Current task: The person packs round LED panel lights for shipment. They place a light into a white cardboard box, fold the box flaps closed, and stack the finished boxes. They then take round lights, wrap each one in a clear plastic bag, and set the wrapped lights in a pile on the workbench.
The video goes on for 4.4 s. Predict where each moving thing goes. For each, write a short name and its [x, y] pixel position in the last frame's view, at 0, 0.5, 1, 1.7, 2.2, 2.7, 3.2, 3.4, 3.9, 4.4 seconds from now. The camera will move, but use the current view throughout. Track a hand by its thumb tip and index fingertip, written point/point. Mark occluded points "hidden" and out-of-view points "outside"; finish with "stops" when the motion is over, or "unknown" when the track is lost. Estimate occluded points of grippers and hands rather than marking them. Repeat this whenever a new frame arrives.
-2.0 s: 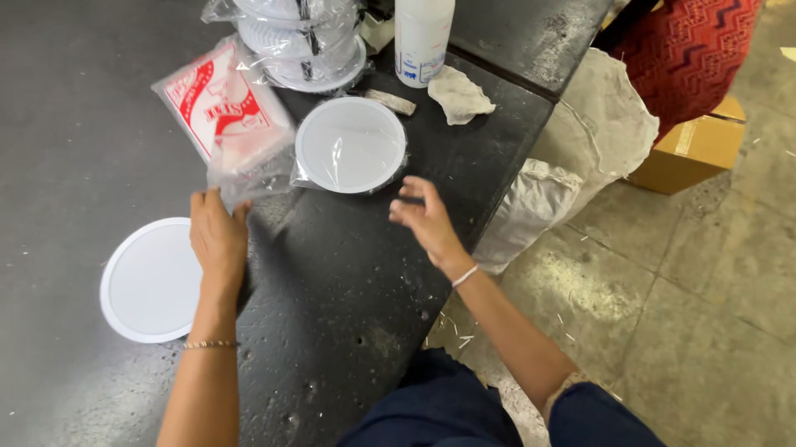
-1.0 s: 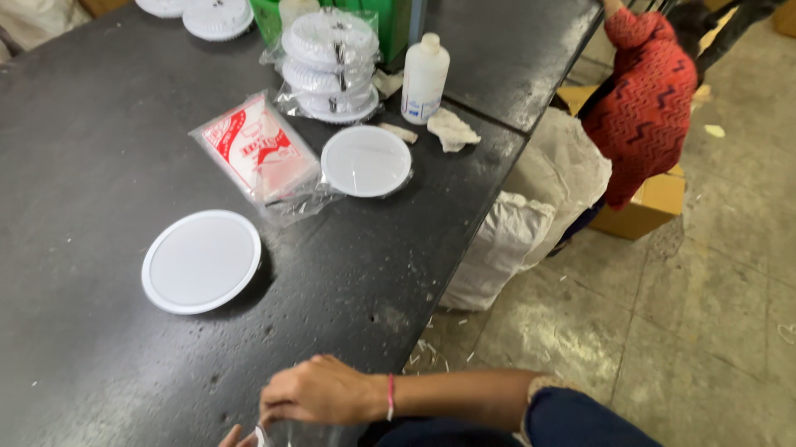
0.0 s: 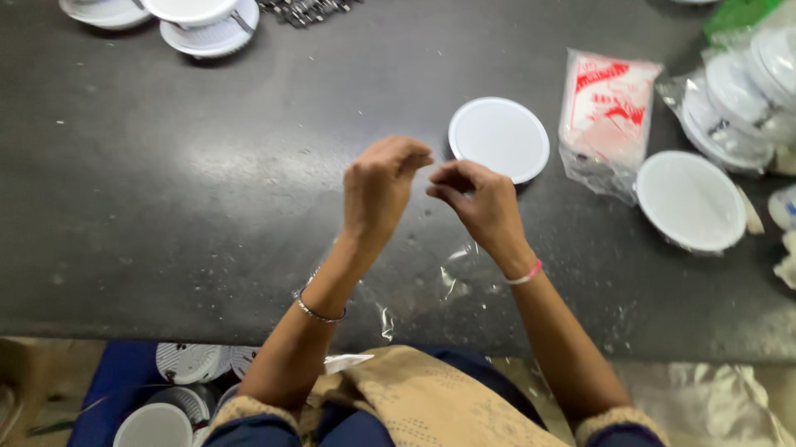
round white LED panel light: [499, 140] [499, 140] [499, 140] [499, 140] [541, 147] [478, 253] [427, 235] [411, 229] [378, 211] [392, 208]
clear plastic bag: [417, 261] [407, 242] [392, 228] [390, 205] [382, 202] [376, 199] [374, 200] [369, 214] [382, 219] [392, 210]
left hand: [426, 161]/[421, 147] [355, 163]/[364, 176] [351, 157]/[315, 171] [354, 216]/[364, 192] [391, 218]/[404, 192] [408, 257]/[444, 213] [407, 273]/[430, 223] [420, 276]/[446, 227] [389, 311]/[396, 238] [394, 225]/[398, 218]
right hand: [440, 189]/[442, 178] [457, 171]/[450, 179] [439, 153]/[447, 157] [462, 196]/[464, 175] [591, 153]/[584, 151] [537, 249]/[522, 242] [481, 240]/[470, 234] [465, 235]/[454, 229] [426, 216]/[416, 209] [494, 207]/[494, 177]

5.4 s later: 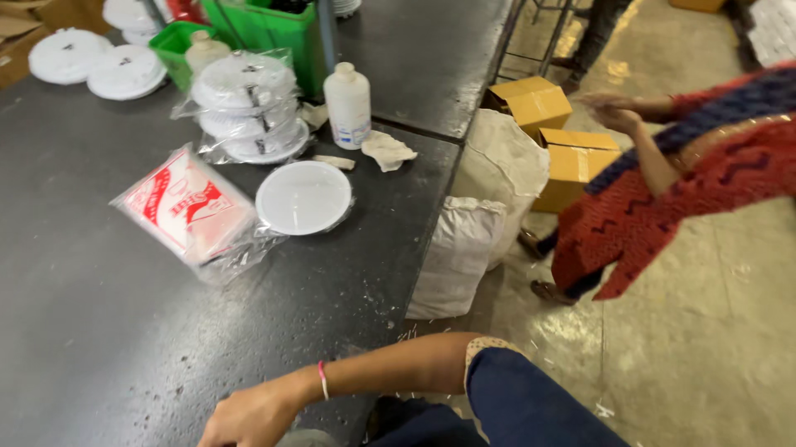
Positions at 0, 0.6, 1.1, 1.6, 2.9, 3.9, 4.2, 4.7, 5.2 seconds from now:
round white LED panel light: hidden hidden outside outside [311, 183] stops
clear plastic bag: hidden hidden outside outside [311, 179] [311, 185] stops
red and white packet of plastic bags: [193, 211] [193, 211] [193, 211] [193, 211] [193, 211] [194, 281] [197, 280] [199, 276] [191, 281]
right hand: outside outside outside outside [333, 220]/[321, 212] [270, 314]/[234, 302] [269, 291]/[255, 290] [270, 304]/[259, 278] [288, 290]/[268, 287]

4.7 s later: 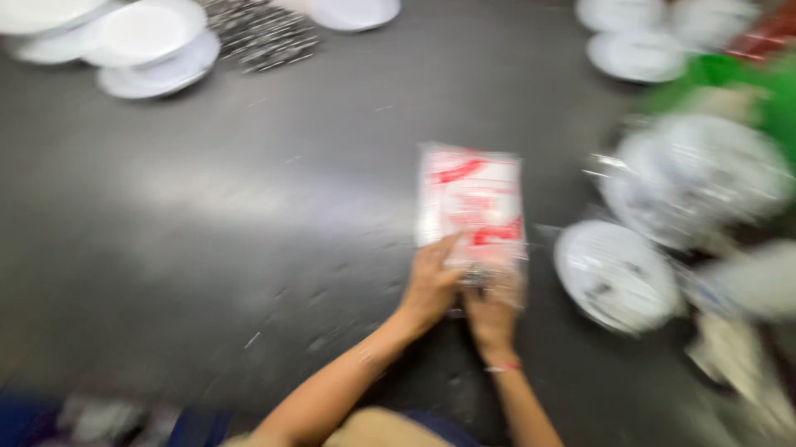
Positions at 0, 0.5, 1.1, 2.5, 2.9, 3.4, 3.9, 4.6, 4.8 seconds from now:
red and white packet of plastic bags: [471, 214] [456, 206] [459, 211] [464, 196] stops
clear plastic bag: hidden hidden hidden [492, 434] [529, 421] [193, 313] outside outside outside
left hand: [459, 279]/[468, 265] [448, 272]/[461, 253] [450, 288]/[466, 266] [483, 266]/[497, 232] [414, 238]/[410, 187] [88, 229]/[86, 222] outside outside outside
right hand: [466, 281]/[486, 261] [488, 296]/[484, 277] [482, 293]/[474, 280] outside [596, 249]/[585, 243] [293, 278]/[287, 258] [52, 311]/[55, 293] outside outside

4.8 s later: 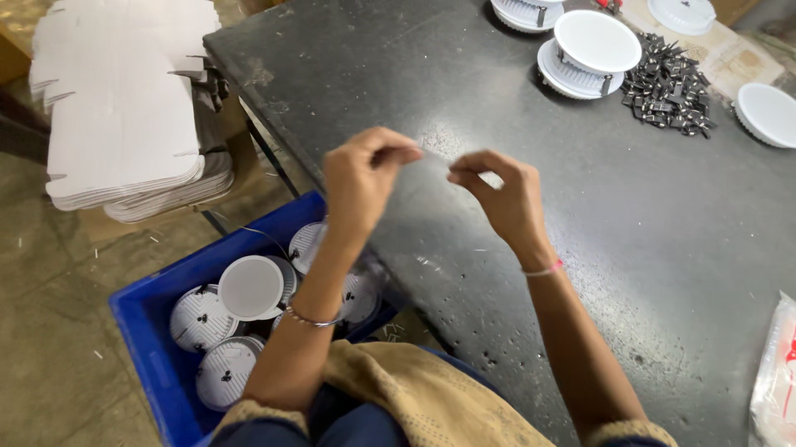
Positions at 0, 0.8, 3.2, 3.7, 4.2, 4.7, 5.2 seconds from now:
clear plastic bag: [417, 223] [413, 222] [358, 215] [575, 225] [530, 236] [526, 246] [520, 227]
round white LED panel light: [597, 41] [597, 41] [597, 41] [716, 341] [695, 363] [729, 384] [757, 351]
round white LED panel light: [588, 61] [588, 61] [588, 61] [703, 370] [703, 391] [743, 437] [743, 437]
round white LED panel light: [578, 73] [578, 73] [578, 73] [654, 339] [642, 349] [694, 358] [694, 358]
left hand: [413, 148]/[410, 144] [358, 158]/[361, 181] [403, 220]/[406, 218] [556, 240]/[602, 210] [528, 294]/[562, 279] [524, 292]/[539, 282] [520, 309]/[547, 271]
right hand: [454, 180]/[458, 167] [476, 203]/[477, 223] unknown

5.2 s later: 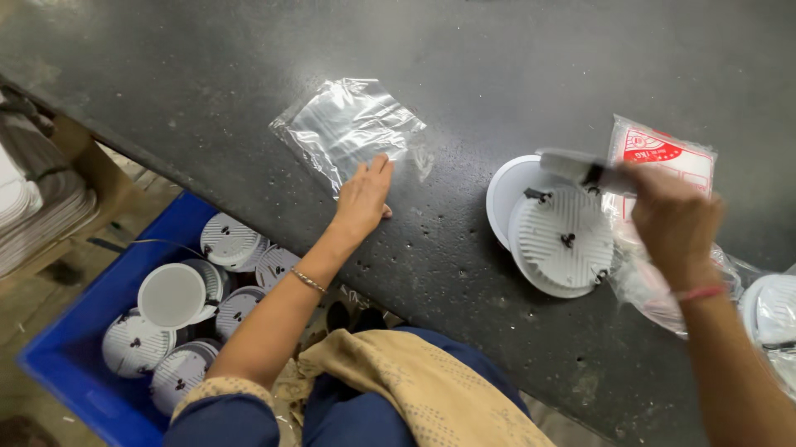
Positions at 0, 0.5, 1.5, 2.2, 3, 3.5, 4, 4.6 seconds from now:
clear plastic bag: [352, 134] [351, 129] [271, 161] [304, 169] [277, 190] [280, 192] [342, 175] [406, 159]
round white LED panel light: [587, 171] [454, 189] [382, 155] [402, 158] [358, 193] [334, 195] [337, 201] [396, 166]
left hand: [385, 211]/[391, 167] [383, 215]/[390, 150] [346, 169]/[354, 146] [368, 211]/[386, 154] [342, 227]/[360, 174] [361, 157]/[356, 151] [441, 200]/[440, 197] [383, 218]/[375, 205]
right hand: [648, 178]/[626, 164] [548, 196]/[538, 189] [485, 218]/[482, 208] [486, 223]/[486, 213] [420, 231]/[420, 224] [406, 234]/[405, 223] [413, 244]/[407, 232] [433, 220]/[431, 207]

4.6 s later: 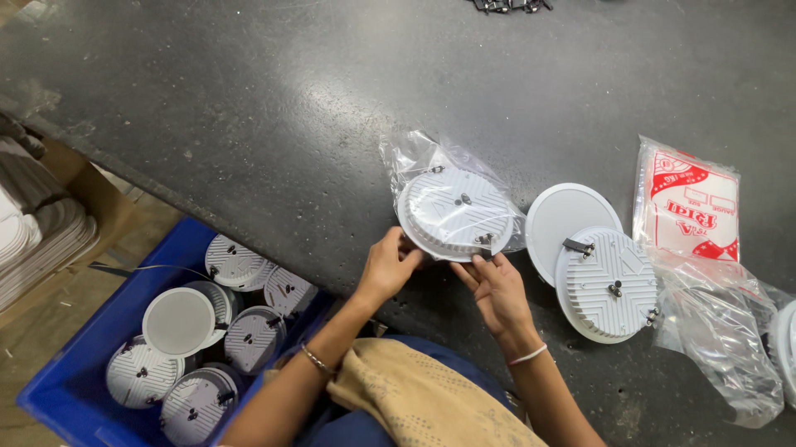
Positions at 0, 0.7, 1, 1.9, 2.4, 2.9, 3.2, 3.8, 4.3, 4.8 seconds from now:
clear plastic bag: [445, 192] [419, 200] [427, 205] [422, 268] [439, 275] [418, 285] [427, 290] [445, 299] [527, 312] outside
round white LED panel light: [455, 215] [415, 189] [425, 200] [421, 285] [438, 291] [415, 298] [424, 296] [444, 301] [523, 316] outside
left hand: [422, 253]/[411, 238] [402, 247]/[422, 229] [411, 212]/[422, 208] [399, 226]/[397, 217] [437, 299]/[425, 245] [428, 258]/[418, 217] [422, 261]/[430, 253] [408, 280]/[408, 251] [480, 287]/[485, 255] [591, 368]/[608, 365]
right hand: [478, 258]/[472, 242] [434, 230]/[428, 217] [504, 260]/[487, 245] [442, 253]/[439, 252] [445, 232]/[433, 248] [437, 249]/[428, 265] [441, 247]/[434, 256] [427, 270]/[426, 264] [543, 300]/[551, 291] outside

